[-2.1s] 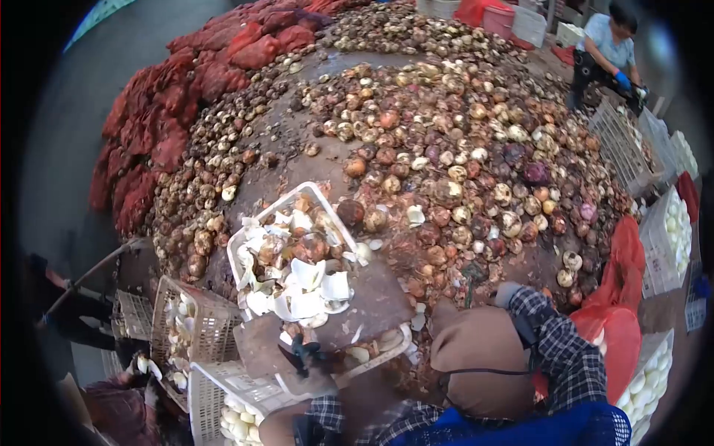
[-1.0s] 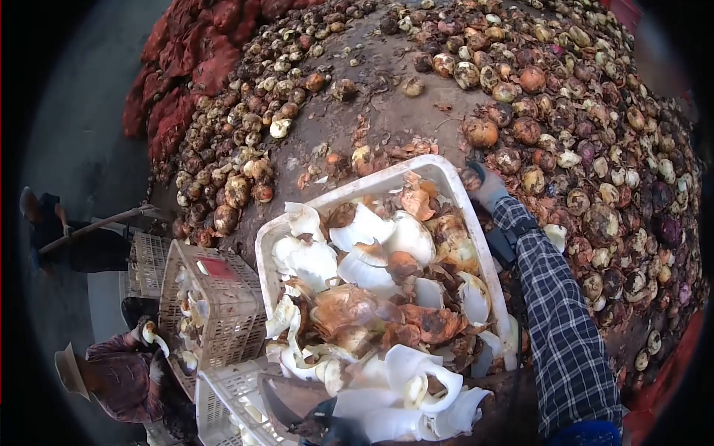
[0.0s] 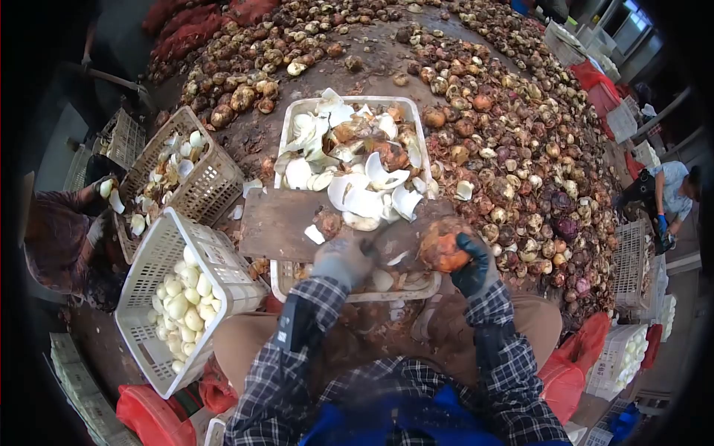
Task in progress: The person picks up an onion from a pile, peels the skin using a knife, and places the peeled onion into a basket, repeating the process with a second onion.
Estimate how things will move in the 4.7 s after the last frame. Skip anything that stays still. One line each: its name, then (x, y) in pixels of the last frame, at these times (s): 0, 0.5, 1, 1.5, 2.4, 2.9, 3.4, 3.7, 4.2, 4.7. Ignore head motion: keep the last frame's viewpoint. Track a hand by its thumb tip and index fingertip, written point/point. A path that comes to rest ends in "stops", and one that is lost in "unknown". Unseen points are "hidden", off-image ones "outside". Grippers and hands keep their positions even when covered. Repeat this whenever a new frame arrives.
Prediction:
large red-brown onion: (445, 245) (419, 245) (416, 246) (417, 247) (418, 248) (407, 265) (424, 244) (428, 243) (426, 240) (421, 239)
wooden-handled knife: (374, 236) (405, 273) (404, 277) hidden hidden hidden (355, 252) (404, 271) (416, 276) (415, 274)
left hand: (376, 255)/(362, 246) (411, 294)/(395, 269) (414, 296)/(391, 274) (411, 295)/(390, 271) (396, 294)/(387, 280) (386, 283)/(372, 274) (365, 260)/(350, 252) (408, 283)/(393, 273) (418, 295)/(399, 267) (415, 294)/(396, 265)
right hand: (461, 238)/(452, 221) (429, 230)/(433, 211) (424, 232)/(428, 214) (424, 237)/(433, 216) (433, 227)/(431, 212) (420, 268)/(422, 255) (438, 225)/(430, 215) (447, 223)/(443, 207) (449, 221)/(438, 209) (435, 223)/(434, 208)

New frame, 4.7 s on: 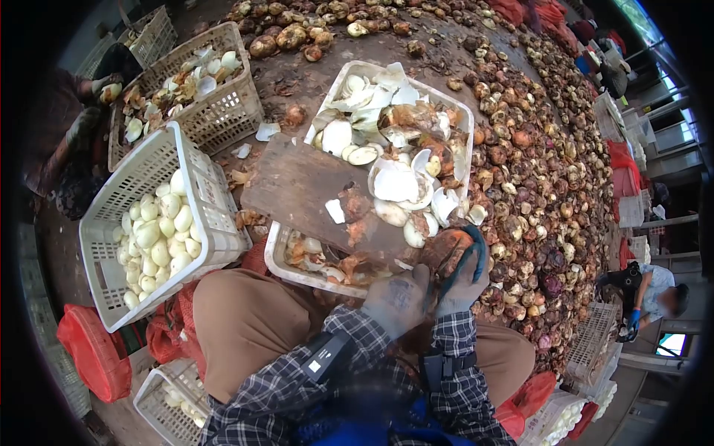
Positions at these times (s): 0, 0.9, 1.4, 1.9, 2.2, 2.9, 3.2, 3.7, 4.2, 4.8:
large red-brown onion: (447, 255) (443, 250) (452, 237) (441, 255) (451, 239) (436, 278) (437, 277) (437, 264) (441, 273) (447, 277)
wooden-handled knife: (431, 288) hidden hidden hidden hidden (373, 189) (406, 215) (408, 247) (402, 249) (412, 282)
left hand: (425, 308)/(413, 272) (416, 293)/(407, 268) (433, 292)/(418, 271) (428, 298)/(414, 280) (428, 296)/(413, 264) (384, 227)/(374, 220) (402, 245)/(390, 235) (414, 276)/(415, 270) (409, 270)/(411, 264) (412, 302)/(413, 269)
right hand: (474, 248)/(473, 231) (467, 232)/(464, 222) (473, 211)/(464, 214) (451, 231)/(457, 224) (462, 208)/(461, 209) (450, 270)/(453, 238) (459, 264)/(459, 243) (456, 258)/(453, 237) (433, 278)/(456, 244) (431, 288)/(468, 254)

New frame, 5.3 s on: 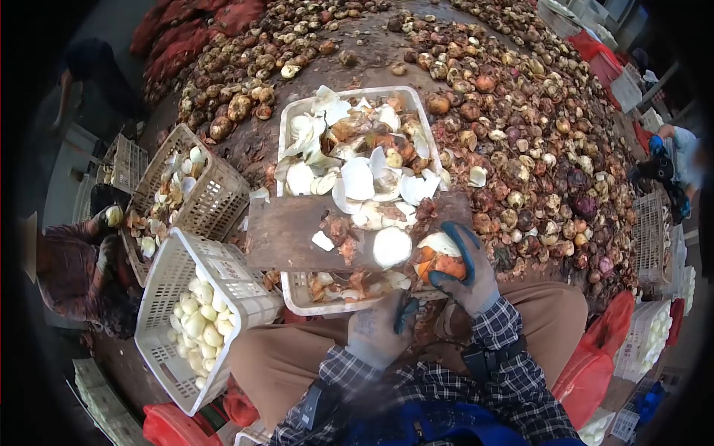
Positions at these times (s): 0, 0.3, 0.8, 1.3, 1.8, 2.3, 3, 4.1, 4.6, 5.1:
large red-brown onion: (440, 259) (437, 261) (441, 254) (437, 245) (429, 248) (437, 254) (424, 271) (424, 291) (388, 283) (426, 272)
wooden-handled knife: (406, 291) (416, 279) (412, 297) (409, 285) (381, 260) (375, 246) (347, 223) (353, 225) (362, 239) (377, 225)
left hand: (408, 316)/(402, 292) (409, 308)/(402, 290) (407, 330)/(401, 310) (410, 314)/(396, 290) (388, 291)/(373, 278) (403, 271)/(394, 257) (387, 249)/(371, 236) (374, 260)/(367, 246) (356, 247)/(394, 242) (391, 268)/(378, 238)
right hand: (433, 281)/(455, 227) (427, 284)/(448, 231) (437, 265)/(455, 222) (434, 252)/(451, 222) (414, 264)/(448, 220) (454, 260)/(443, 227) (440, 276)/(421, 242) (422, 319)/(415, 251) (394, 314)/(407, 231) (424, 289)/(419, 242)

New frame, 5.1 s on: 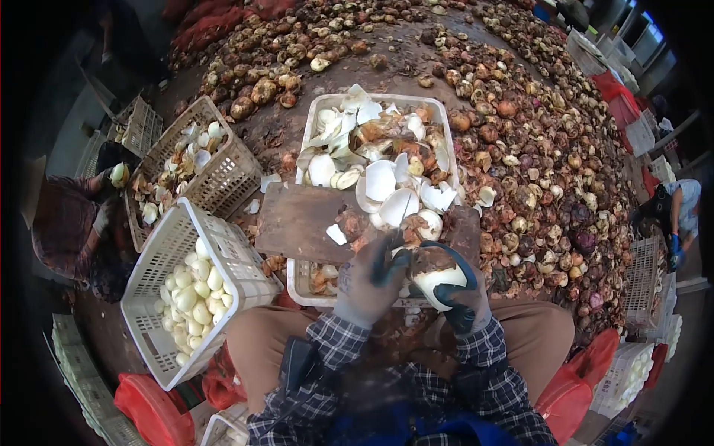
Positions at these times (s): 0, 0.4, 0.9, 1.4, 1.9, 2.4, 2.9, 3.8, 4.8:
large red-brown onion: (438, 277) (455, 267) (443, 267) (449, 270) (449, 270) (450, 272) (427, 285) (462, 265) (435, 259)
wooden-handled knife: (399, 225) (427, 275) (379, 251) (425, 270) (419, 269) (386, 249) (381, 226) (429, 269) (406, 265)
left hand: (407, 268)/(399, 237) (398, 301)/(407, 263) (385, 274)/(378, 247) (397, 298)/(402, 261) (396, 297)/(399, 261) (393, 276)/(387, 261) (397, 258)/(389, 245) (403, 300)/(408, 257) (399, 286)/(404, 248)
right hand: (436, 291)/(435, 247) (443, 280)/(454, 238) (428, 279)/(454, 240) (465, 262)/(447, 251) (456, 267)/(450, 250) (457, 276)/(446, 244) (418, 297)/(428, 247) (477, 258)/(463, 243) (420, 279)/(452, 230)

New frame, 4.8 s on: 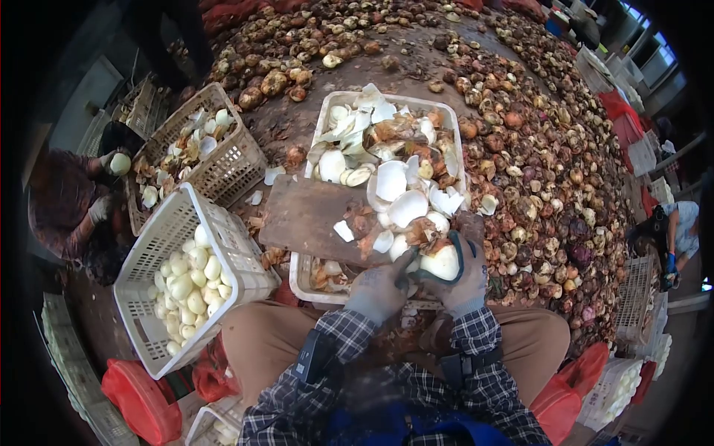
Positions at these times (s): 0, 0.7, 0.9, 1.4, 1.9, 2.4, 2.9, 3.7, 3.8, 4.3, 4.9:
large red-brown onion: (441, 261) (451, 265) (441, 268) (443, 263) (448, 262) (457, 264) (608, 329) hidden hidden hidden hidden
wooden-handled knife: (412, 265) (389, 244) (414, 259) (420, 271) (421, 273) (408, 252) (397, 188) (380, 188) (379, 189) (371, 198) (393, 192)
small yellow-brown onion: hidden hidden hidden hidden hidden hidden hidden (477, 184) (477, 184) (470, 173) (500, 181)
left hand: (404, 286)/(411, 249) (397, 261)/(389, 244) (406, 277)/(398, 260) (404, 300)/(400, 274) (400, 296)/(400, 276) (404, 275)/(397, 262) (397, 219)/(394, 216) (378, 210)/(379, 203) (375, 213)/(376, 204) (373, 220)/(368, 206) (394, 209)/(392, 198)
right hand: (425, 280)/(459, 234) (437, 289)/(475, 240) (433, 293)/(457, 233) (426, 283)/(463, 234) (435, 285)/(464, 230) (450, 277)/(473, 232) (626, 346)/(620, 313) (574, 214)/(577, 212) (548, 210)/(553, 213) (460, 187)/(467, 170) (503, 182)/(495, 173)

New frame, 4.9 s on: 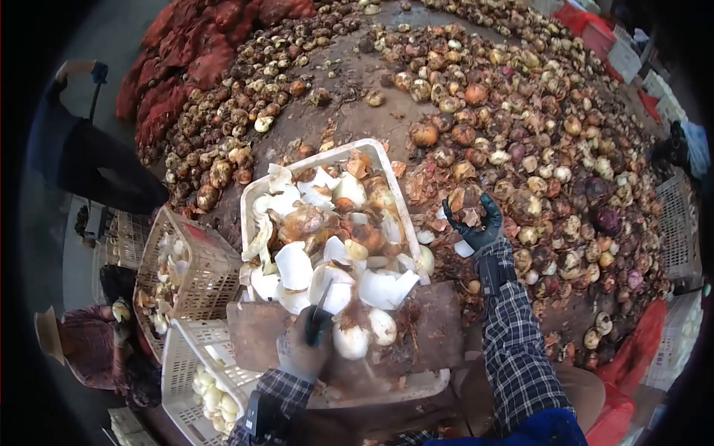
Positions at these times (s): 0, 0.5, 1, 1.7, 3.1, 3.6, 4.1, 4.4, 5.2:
wooden-handled knife: (321, 303) (319, 306) (400, 312) (342, 359) (366, 351) (378, 348) (406, 376) (405, 374) (392, 365)
small yellow-brown onion: (469, 212) (399, 392) (382, 416) (365, 412) (370, 411) (343, 429) (354, 412) (343, 416) (365, 421)
left hand: (329, 323)/(323, 311) (334, 340)/(324, 325) (406, 349)/(389, 328) (352, 370)/(330, 343) (366, 387)/(356, 365) (377, 374)/(365, 351) (413, 397)/(391, 373) (413, 393)/(392, 372) (408, 397)/(393, 377)
right hand: (482, 196)/(470, 186) (419, 357)/(436, 299) (410, 385)/(415, 340) (413, 383)/(413, 337) (406, 379)/(427, 337) (398, 368)/(402, 335) (421, 351)/(424, 322) (411, 361)/(415, 328) (425, 347)/(430, 322)

